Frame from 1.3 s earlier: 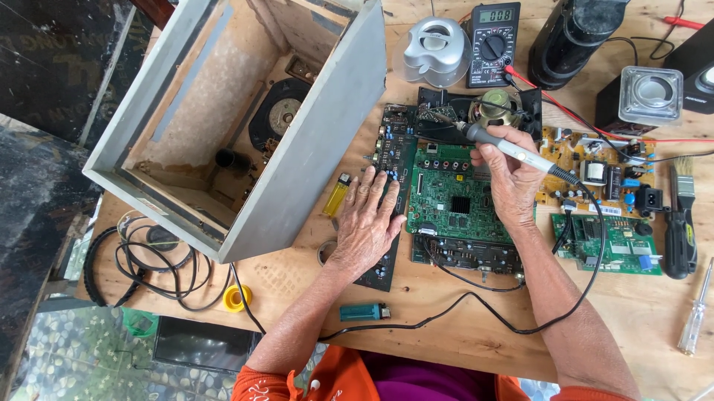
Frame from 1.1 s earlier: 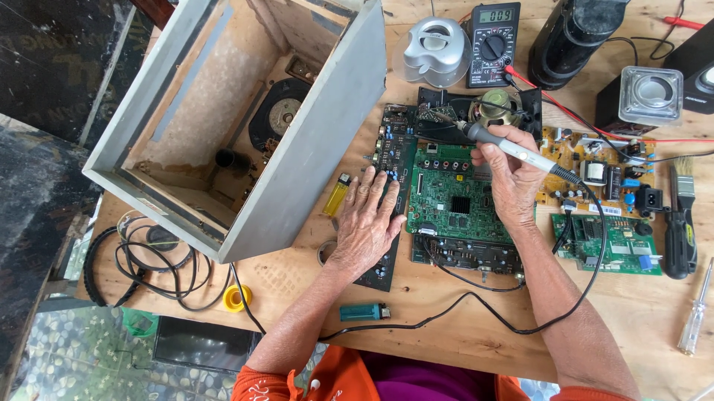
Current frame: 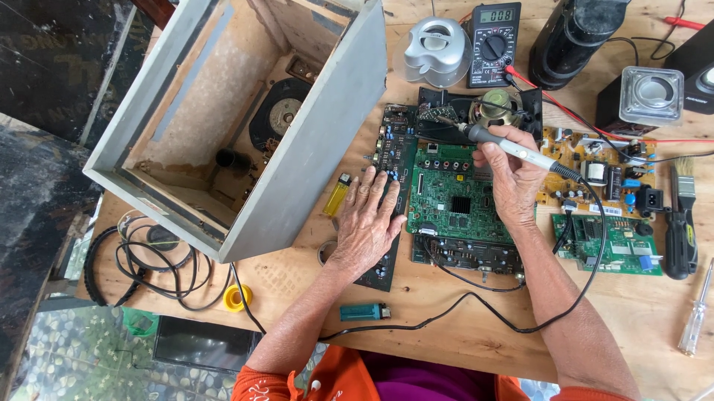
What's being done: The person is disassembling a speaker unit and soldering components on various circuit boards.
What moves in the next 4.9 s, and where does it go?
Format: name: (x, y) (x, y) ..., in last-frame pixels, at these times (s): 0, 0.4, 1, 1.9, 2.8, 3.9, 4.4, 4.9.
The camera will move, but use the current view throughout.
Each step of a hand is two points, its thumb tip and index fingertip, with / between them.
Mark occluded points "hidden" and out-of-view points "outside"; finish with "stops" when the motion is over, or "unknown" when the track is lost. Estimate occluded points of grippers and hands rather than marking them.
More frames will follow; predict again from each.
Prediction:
left hand: (405, 215)/(397, 183) (405, 215)/(398, 183) (405, 215)/(397, 183) (403, 218)/(393, 183) (416, 259)/(400, 215) (420, 256)/(416, 231) stops

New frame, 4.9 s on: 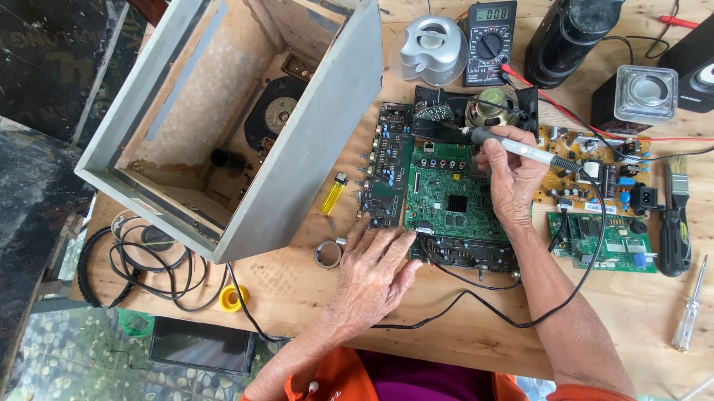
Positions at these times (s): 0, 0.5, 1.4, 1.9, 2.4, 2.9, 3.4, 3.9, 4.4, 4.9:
grey and white corded soldering iron: (513, 147) (517, 148) (516, 148) (516, 147) (514, 147) (514, 146) (512, 147) (527, 144) stops
left hand: (419, 258)/(414, 234) (418, 259)/(413, 237) (421, 260)/(416, 237) (420, 260)/(416, 238) (418, 260)/(413, 238) (414, 259)/(411, 239) (413, 259)/(410, 239) (413, 263)/(408, 238) (406, 265)/(401, 242) (406, 264)/(402, 243)
right hand: (491, 140)/(495, 131) (496, 140)/(499, 132) (494, 140)/(497, 132) (495, 142)/(497, 133) (494, 142)/(498, 131) (492, 142)/(497, 131) (491, 143)/(498, 131) (509, 136)/(509, 129) (505, 135)/(506, 131) (503, 137)/(506, 132)

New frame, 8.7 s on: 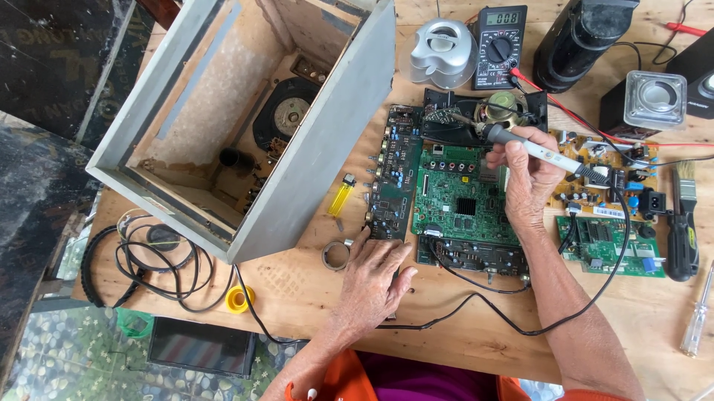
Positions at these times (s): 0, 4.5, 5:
left hand: (412, 266)/(411, 247) (412, 338)/(418, 325) (372, 361)/(374, 335)

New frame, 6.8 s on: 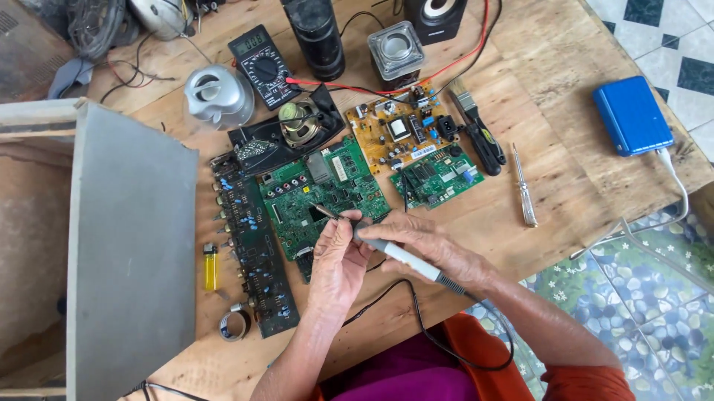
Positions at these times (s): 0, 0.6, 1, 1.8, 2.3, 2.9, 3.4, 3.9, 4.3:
grey and white corded soldering iron: (388, 247) (516, 129) (501, 133) (492, 118) (500, 105) (487, 110) (480, 113) (480, 134) (482, 140)
left hand: (345, 221)/(358, 214) (404, 231)/(404, 205) (416, 220)/(418, 195) (412, 206)/(408, 177) (409, 206)/(381, 151) (407, 200)/(385, 151) (407, 197)/(385, 152) stops
right hand: (381, 255)/(364, 228) (468, 114)/(481, 84) (461, 123)/(459, 112) (447, 115)/(449, 114) (464, 104)/(458, 115) (447, 115)/(446, 118) (441, 119)/(440, 122) (437, 123)/(443, 134) (440, 125)/(445, 140)

